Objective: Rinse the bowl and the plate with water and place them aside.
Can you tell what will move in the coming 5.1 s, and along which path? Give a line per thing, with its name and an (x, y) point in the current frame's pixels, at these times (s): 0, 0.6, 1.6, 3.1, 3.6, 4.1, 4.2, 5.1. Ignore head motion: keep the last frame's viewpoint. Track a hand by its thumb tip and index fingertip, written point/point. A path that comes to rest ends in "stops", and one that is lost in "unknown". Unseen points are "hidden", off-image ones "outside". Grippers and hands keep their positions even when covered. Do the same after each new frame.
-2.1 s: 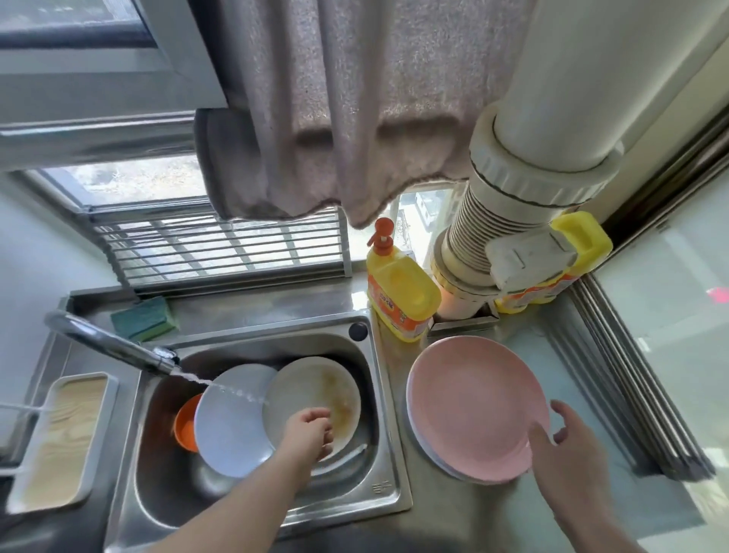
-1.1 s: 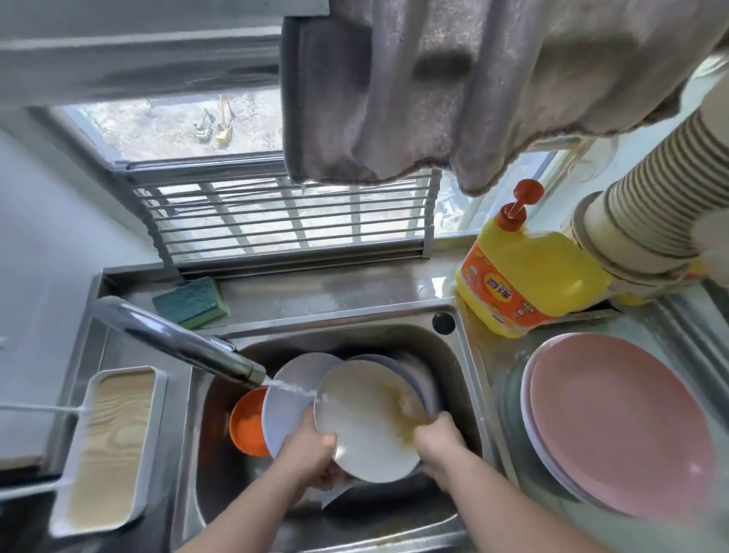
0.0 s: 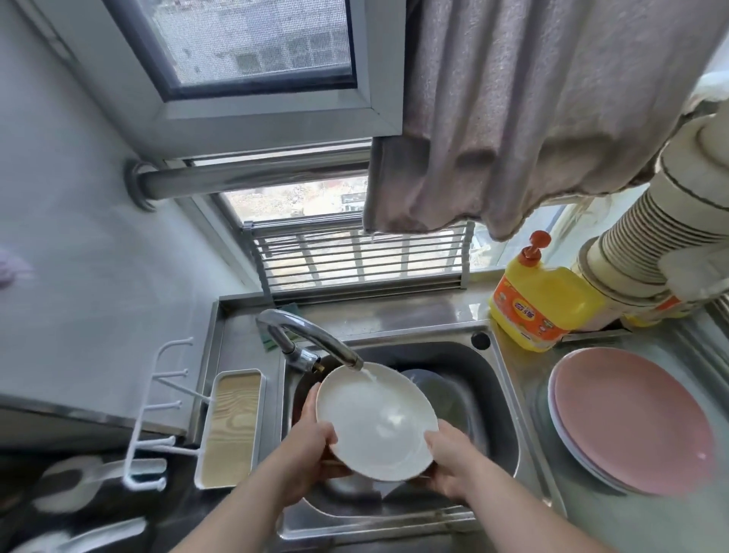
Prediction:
cream plate: (377, 421) (400, 395) (386, 436) (411, 440) (344, 418) (392, 440) (408, 436) (378, 423)
left hand: (333, 448)/(338, 386) (351, 400)/(355, 386) (333, 412)/(361, 438) (362, 416)/(373, 439) (323, 437)/(326, 453) (344, 409)/(352, 430) (353, 401)/(367, 420) (334, 448)/(344, 396)
right hand: (406, 441)/(399, 428) (440, 395)/(438, 371) (422, 408)/(420, 417) (469, 405)/(452, 422) (366, 380)/(357, 385) (445, 439)/(431, 441) (465, 446)/(449, 444) (424, 441)/(416, 427)

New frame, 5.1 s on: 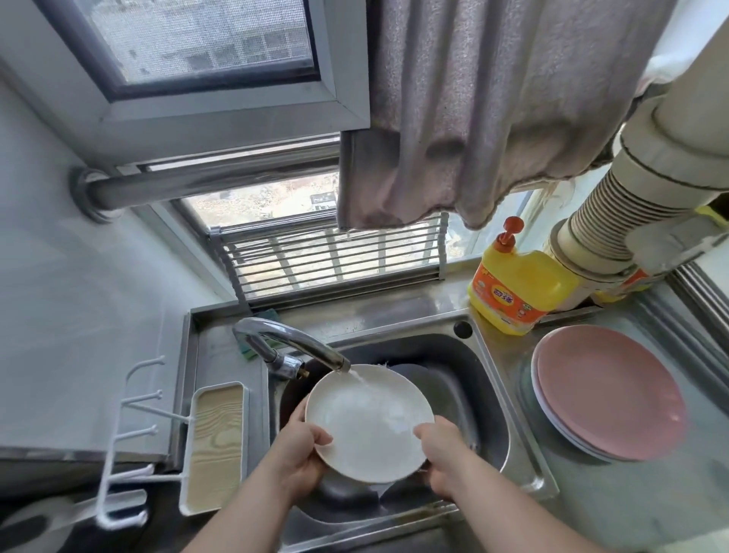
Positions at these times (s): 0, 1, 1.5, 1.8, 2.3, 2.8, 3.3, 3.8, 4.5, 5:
cream plate: (369, 423) (404, 417) (372, 406) (390, 422) (396, 416) (390, 412) (388, 396) (371, 401) (381, 418) (359, 406)
left hand: (326, 454)/(332, 400) (349, 392)/(362, 400) (324, 423)/(333, 391) (340, 403)/(354, 413) (366, 409)/(351, 398) (347, 401)/(353, 400) (335, 382)/(345, 389) (327, 397)/(347, 415) (329, 406)/(339, 382) (308, 409)/(316, 398)
right hand: (417, 435)/(408, 423) (453, 434)/(450, 412) (431, 424)/(439, 389) (439, 433)/(442, 418) (439, 381)/(435, 391) (430, 384)/(421, 392) (444, 385)/(434, 396) (427, 379)/(416, 380) (432, 420)/(423, 425) (410, 392)/(400, 393)

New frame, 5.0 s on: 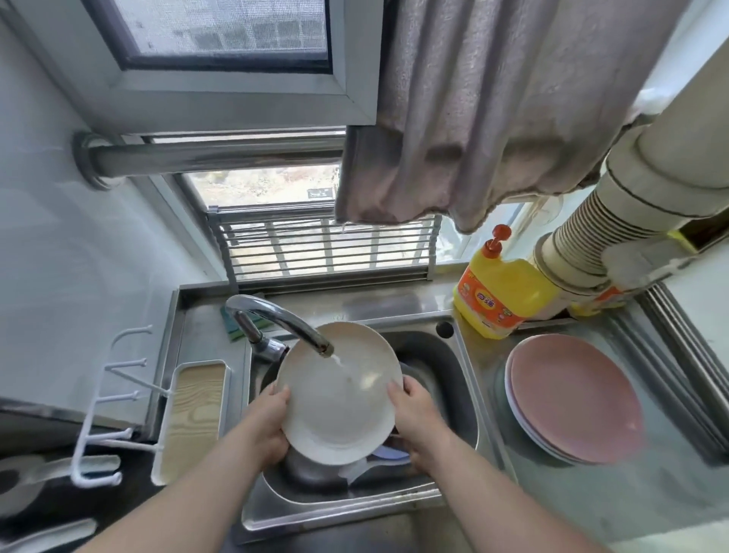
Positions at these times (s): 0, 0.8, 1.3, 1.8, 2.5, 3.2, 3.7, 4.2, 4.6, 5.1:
cream plate: (339, 392) (432, 418) (534, 391) (582, 395) (571, 400) stops
blue plate: (391, 453) (391, 453) (391, 453) (391, 453) (408, 392) (395, 405) (350, 403) (345, 384) (383, 394) (344, 399)
left hand: (289, 392)/(298, 382) (384, 428)/(403, 432) (467, 361)/(471, 375) (519, 382)/(513, 360) (357, 416)/(343, 407) (347, 412)/(352, 418) (303, 404)/(316, 401) (306, 422)/(316, 392) (340, 436)/(351, 420) (291, 396)/(306, 374)
right hand: (389, 382)/(380, 383) (470, 400)/(475, 373) (599, 412)/(594, 402) (653, 434)/(636, 397) (432, 417)/(430, 404) (428, 431)/(417, 428) (370, 428)/(366, 413) (388, 389)/(390, 374) (427, 388)/(424, 382) (400, 413)/(384, 404)

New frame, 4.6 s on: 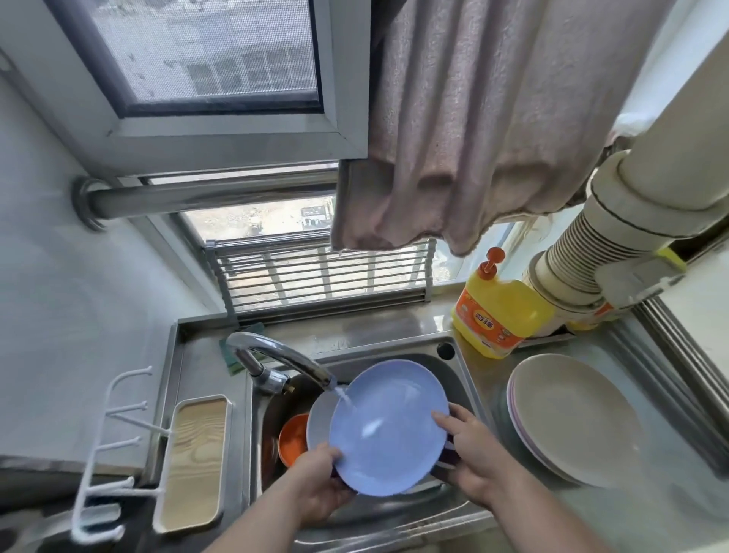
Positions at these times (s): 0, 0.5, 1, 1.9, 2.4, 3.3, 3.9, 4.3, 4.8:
blue plate: (388, 428) (345, 435) (372, 430) (318, 441) (329, 419) (327, 417) (348, 448) (385, 436) (381, 421)
left hand: (346, 469)/(357, 451) (294, 431)/(308, 407) (309, 420)/(337, 433) (282, 450)/(302, 459) (287, 419)/(305, 432) (276, 415)/(289, 415) (299, 443)/(312, 453) (350, 422)/(344, 424) (352, 392)/(360, 394)
right hand: (432, 415)/(428, 408) (406, 442)/(389, 433) (417, 422)/(410, 421) (350, 405)/(342, 405) (370, 399)/(364, 399) (370, 405)/(369, 404) (389, 456)/(385, 418) (445, 458)/(436, 432) (417, 449)/(411, 436)

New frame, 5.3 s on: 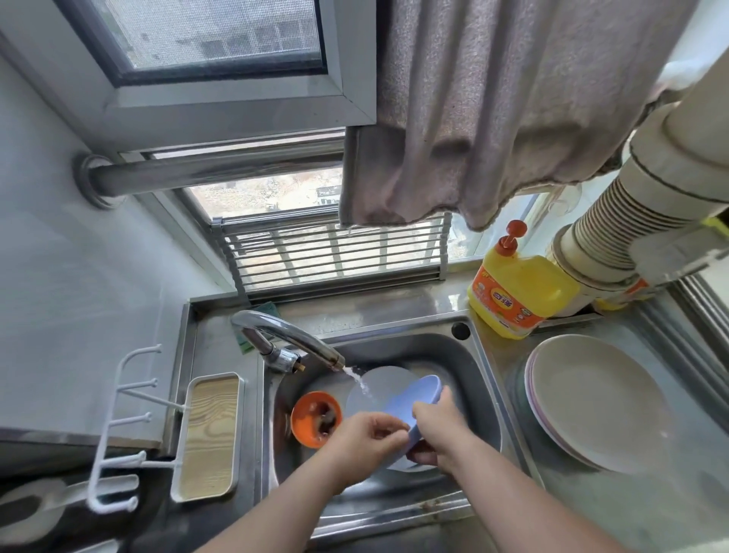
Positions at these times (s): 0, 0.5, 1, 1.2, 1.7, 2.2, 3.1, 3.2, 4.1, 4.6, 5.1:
blue plate: (410, 408) (429, 446) (514, 404) (592, 400) (606, 400) stops
white plate: (377, 399) (377, 399) (377, 399) (377, 399) (377, 399) (393, 416) (387, 397) (386, 390) (353, 413) (381, 396) (366, 388)
left hand: (408, 435)/(407, 447) (380, 482)/(398, 482) (457, 432)/(467, 401) (530, 409)/(519, 380) (448, 406)/(458, 402) (359, 442)/(360, 447) (343, 420)/(346, 393) (338, 409)/(344, 385) (331, 423)/(344, 433) (336, 389)/(349, 393) (321, 382)/(332, 387)
right hand: (419, 415)/(426, 387) (455, 433)/(462, 412) (573, 417)/(574, 380) (659, 426)/(658, 400) (635, 401)/(622, 370) (431, 433)/(432, 423) (436, 452)/(434, 416) (438, 449)/(445, 403) (387, 398)/(374, 402) (426, 400)/(412, 401) (408, 388)/(399, 390)

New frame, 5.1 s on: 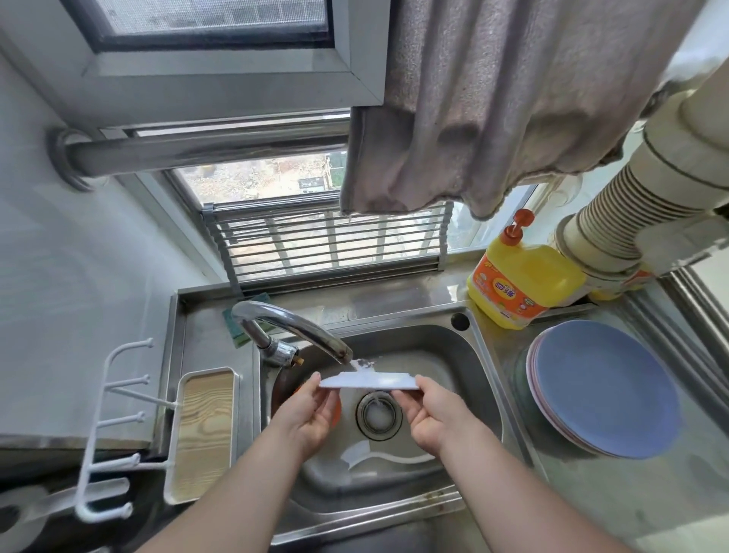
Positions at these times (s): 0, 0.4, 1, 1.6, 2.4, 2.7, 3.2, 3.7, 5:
white plate: (369, 381) (340, 403) (397, 427) (372, 385) (366, 389) (435, 393) (426, 406) (335, 440) (391, 399)
left hand: (322, 375)/(333, 380) (297, 434)/(307, 428) (335, 411)/(349, 419) (336, 394)/(336, 390) (327, 382)/(340, 386) (350, 351)/(369, 350) (363, 370)/(362, 374) (286, 438)/(297, 445) (328, 370)/(357, 400)
right hand: (412, 380)/(404, 382) (366, 393)/(358, 394) (449, 434)/(435, 432) (432, 400)/(427, 397) (404, 395)/(379, 376) (460, 399)/(456, 397) (479, 387)/(462, 395) (386, 373)/(381, 386) (435, 391)/(422, 379)

